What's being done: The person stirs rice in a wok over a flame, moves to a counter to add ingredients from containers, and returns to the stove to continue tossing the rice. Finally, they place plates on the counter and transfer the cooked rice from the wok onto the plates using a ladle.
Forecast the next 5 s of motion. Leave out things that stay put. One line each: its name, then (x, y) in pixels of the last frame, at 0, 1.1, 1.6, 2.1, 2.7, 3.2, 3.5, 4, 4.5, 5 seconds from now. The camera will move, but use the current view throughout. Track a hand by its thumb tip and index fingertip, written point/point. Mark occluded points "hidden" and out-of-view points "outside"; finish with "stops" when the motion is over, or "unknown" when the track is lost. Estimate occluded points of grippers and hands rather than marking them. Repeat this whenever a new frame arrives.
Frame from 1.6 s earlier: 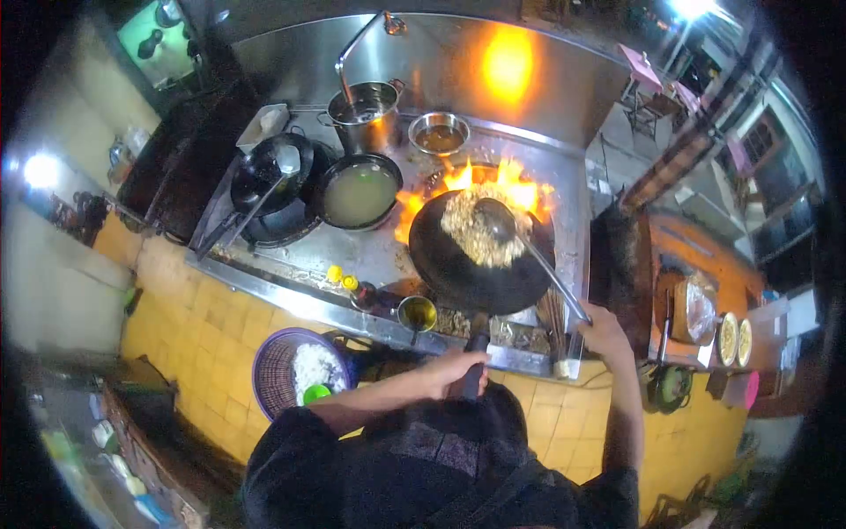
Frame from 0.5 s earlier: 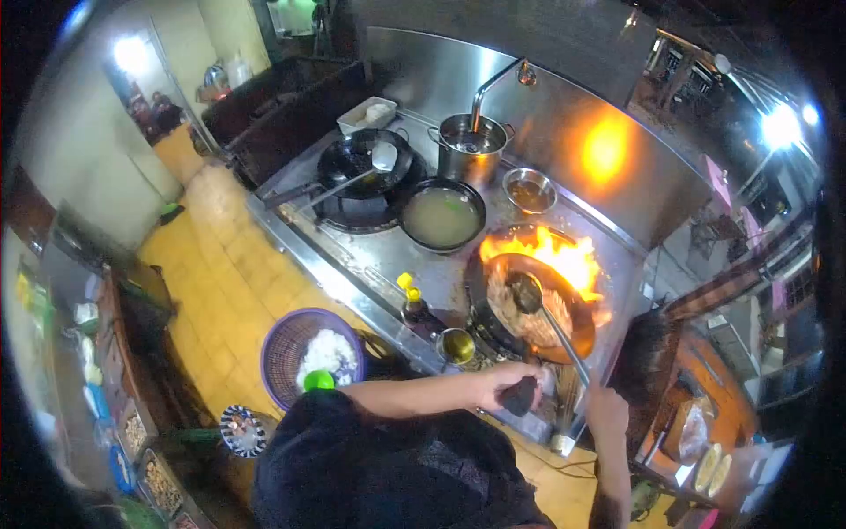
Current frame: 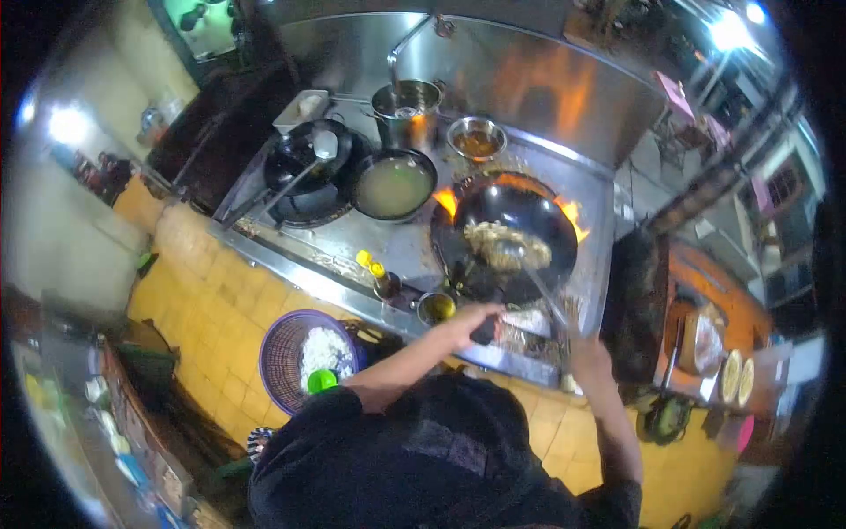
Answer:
black wok with fried rice: (513, 243) (511, 226) (515, 257) (513, 242) (517, 218) (515, 216) (516, 217) (511, 250) (515, 248) (517, 219)
long metal ladle: (535, 280) (522, 256) (535, 282) (563, 258) (534, 257) (520, 248) (531, 249) (532, 281) (550, 263) (528, 246)
left hand: (508, 322)/(504, 332) (512, 305)/(510, 313) (518, 345)/(515, 355) (498, 335)/(495, 341) (494, 307)/(491, 310) (491, 308)/(491, 311) (501, 305)/(500, 311) (512, 339)/(508, 350) (503, 342)/(497, 350) (496, 310)/(491, 314)
right hand: (580, 351)/(576, 323) (551, 302)/(553, 296) (585, 348)/(577, 320) (589, 345)/(594, 309) (539, 317)/(545, 301) (537, 312)/(540, 299) (549, 304)/(556, 295) (585, 350)/(579, 322) (579, 324)/(580, 310) (546, 296)/(551, 292)

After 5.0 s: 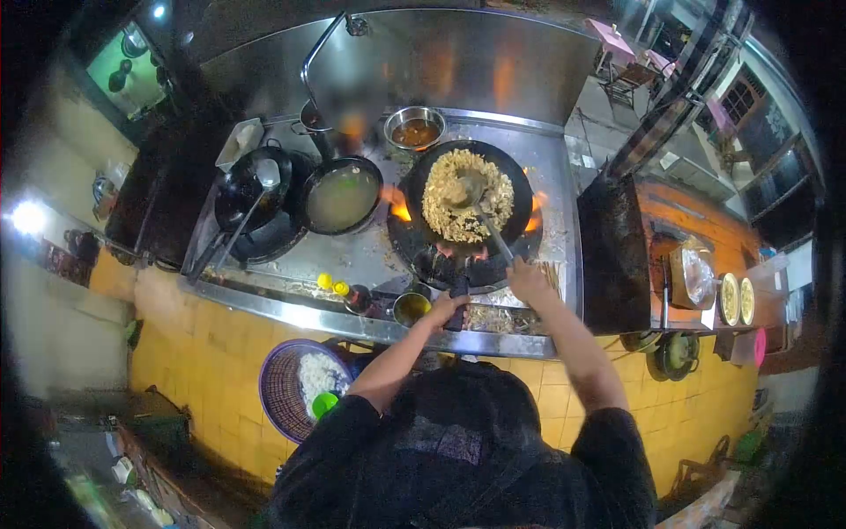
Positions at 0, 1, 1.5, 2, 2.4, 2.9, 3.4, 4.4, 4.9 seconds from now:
black wok with fried rice: (469, 201) (469, 230) (466, 207) (465, 202) (467, 233) (473, 229) (470, 202) (463, 232) (468, 240)
long metal ladle: (488, 225) (504, 264) (494, 242) (522, 219) (495, 258) (511, 262) (499, 229) (492, 254) (502, 269)
left hand: (470, 297)/(467, 302) (484, 311)/(482, 322) (467, 301)/(465, 301) (471, 295)/(468, 302) (488, 294)/(484, 304) (479, 310)/(477, 321) (469, 295)/(467, 299) (492, 290)/(492, 302) (492, 330)/(489, 341)
right hand: (518, 270)/(523, 264) (558, 318)/(547, 292) (529, 278)/(532, 270) (542, 259)/(547, 252) (567, 304)/(554, 279) (563, 318)/(548, 290) (537, 298)/(533, 268) (554, 303)/(545, 277) (562, 326)/(554, 297)

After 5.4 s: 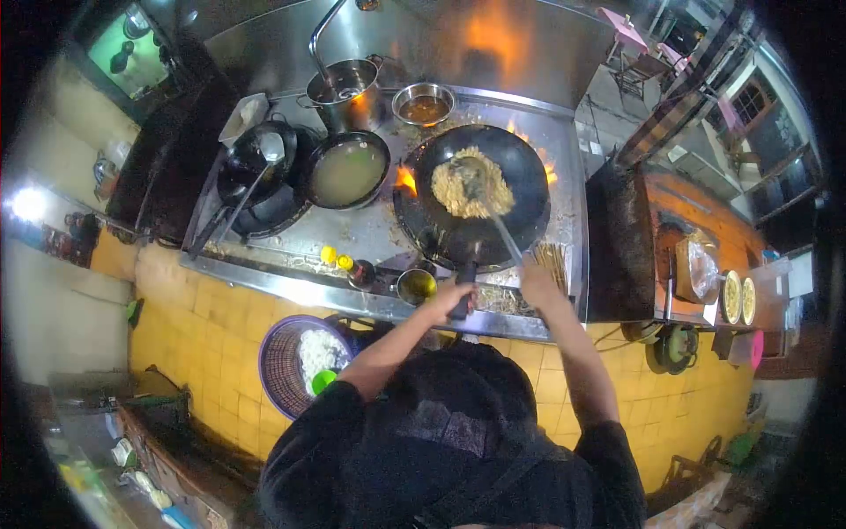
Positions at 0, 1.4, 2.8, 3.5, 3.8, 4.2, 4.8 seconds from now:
black wok with fried rice: (481, 193) (482, 208) (479, 210) (479, 219) (478, 178) (478, 176) (476, 200)
long metal ladle: (494, 218) (512, 245) (502, 234) (535, 218) (517, 216) (526, 204) (495, 240)
left hand: (476, 287)/(474, 294) (484, 286)/(481, 297) (497, 270)/(493, 279) (490, 324)/(488, 333) (471, 276)/(468, 279) (474, 275)/(471, 281) (488, 295)/(486, 305)
right hand: (532, 269)/(533, 261) (565, 302)/(555, 272) (563, 286)/(559, 265) (575, 278)/(575, 259) (543, 254)/(546, 248) (550, 246)/(553, 245) (568, 296)/(556, 273)

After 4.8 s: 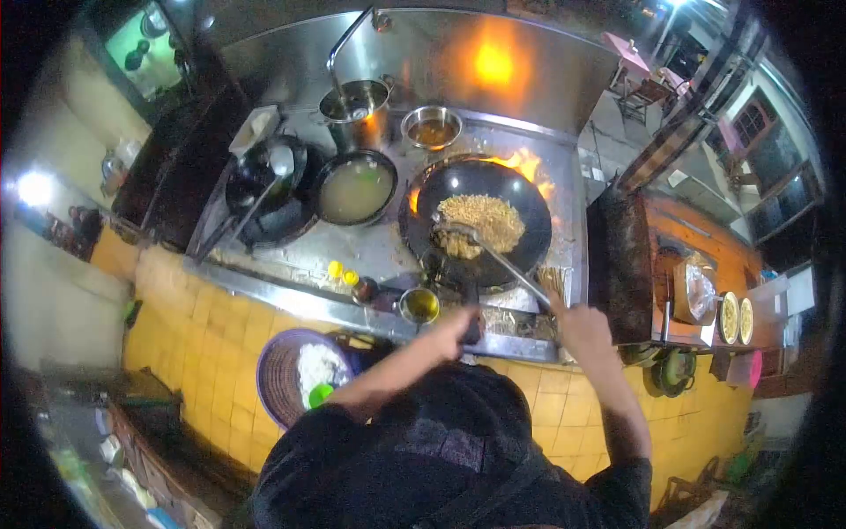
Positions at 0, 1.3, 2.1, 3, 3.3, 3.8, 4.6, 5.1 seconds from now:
black wok with fried rice: (481, 222) (498, 202) (501, 239) (492, 209) (487, 200) (479, 230) (491, 239) (499, 225)
long metal ladle: (498, 262) (535, 224) (517, 274) (527, 226) (506, 260) (507, 261) (510, 266) (508, 275)
left hand: (490, 314)/(487, 324) (473, 294)/(472, 301) (512, 320)/(508, 329) (479, 305)/(475, 311) (477, 297)/(473, 297) (494, 304)/(492, 317) (498, 350)/(495, 363) (488, 315)/(485, 326)
right hand: (567, 317)/(556, 294) (550, 266)/(553, 257) (574, 325)/(564, 299) (555, 306)/(562, 274) (510, 326)/(518, 298) (549, 318)/(550, 291) (547, 335)/(551, 306) (551, 340)/(547, 316)

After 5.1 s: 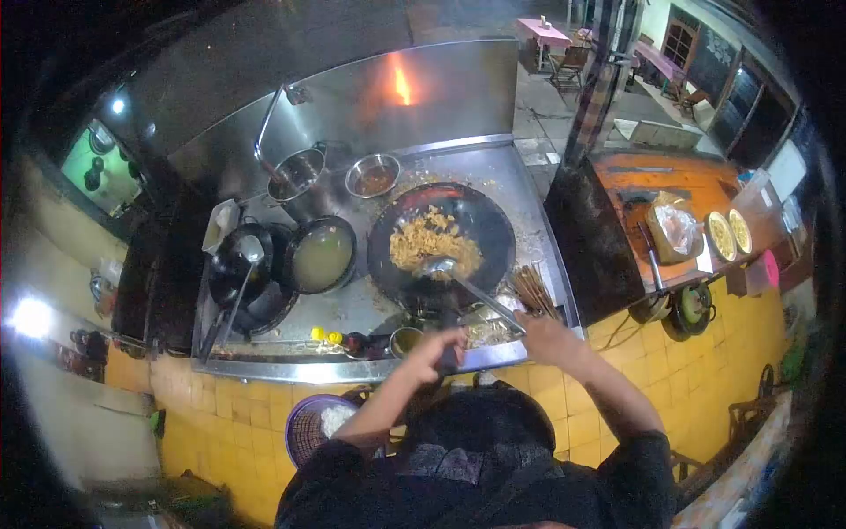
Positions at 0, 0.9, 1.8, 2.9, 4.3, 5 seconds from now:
black wok with fried rice: (442, 249) (453, 252) (452, 221) stops
long metal ladle: (473, 290) (488, 287) (471, 271) stops
left hand: (462, 333)/(463, 343) (457, 346)/(455, 358) (455, 363)/(458, 366) (719, 419)/(716, 419) unknown
right hand: (532, 335)/(522, 314) (531, 337)/(526, 307) (566, 384)/(561, 376) unknown

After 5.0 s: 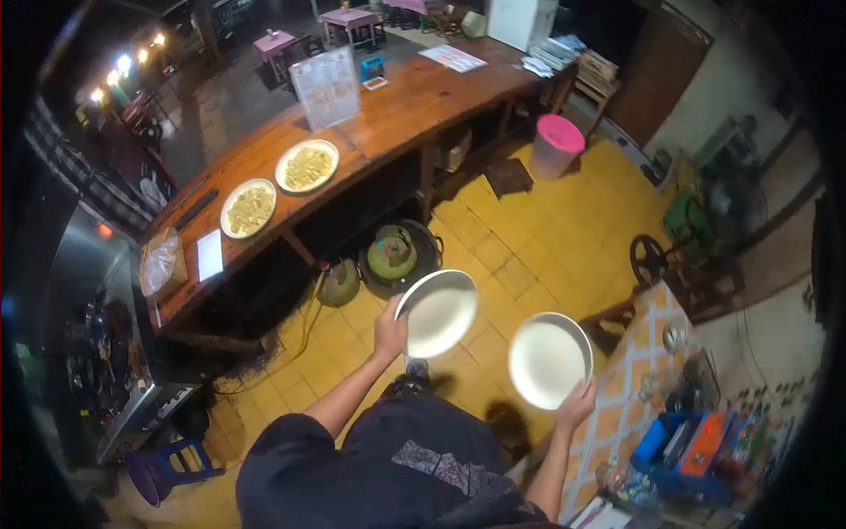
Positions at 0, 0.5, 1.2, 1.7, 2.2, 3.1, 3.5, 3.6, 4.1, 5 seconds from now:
empty white plate: (436, 313) (375, 196) (413, 104) (410, 102) (394, 106) stops
empty white plate: (550, 361) (552, 219) (463, 84) (452, 86) stops
upright acrylic menu stand: (326, 89) (326, 89) (326, 89) (326, 89) (316, 87) (285, 88) (245, 103) (202, 128) stops
left hand: (407, 317)/(410, 301) (349, 211)/(350, 200) (403, 114)/(402, 125) (373, 293)/(370, 292) (334, 420)/(336, 426) (300, 406)/(307, 412) (293, 441)/(301, 445) (270, 450)/(279, 454) (132, 430)/(134, 431) (109, 384)/(111, 387)
right hand: (579, 384)/(587, 372) (580, 227)/(583, 222) (475, 109)/(473, 113) (418, 122)/(417, 116) (325, 67)/(316, 49) (287, 66)/(280, 53) (242, 76)/(248, 65) (211, 112)/(218, 101) (106, 371)/(101, 362) (112, 373)/(111, 361)

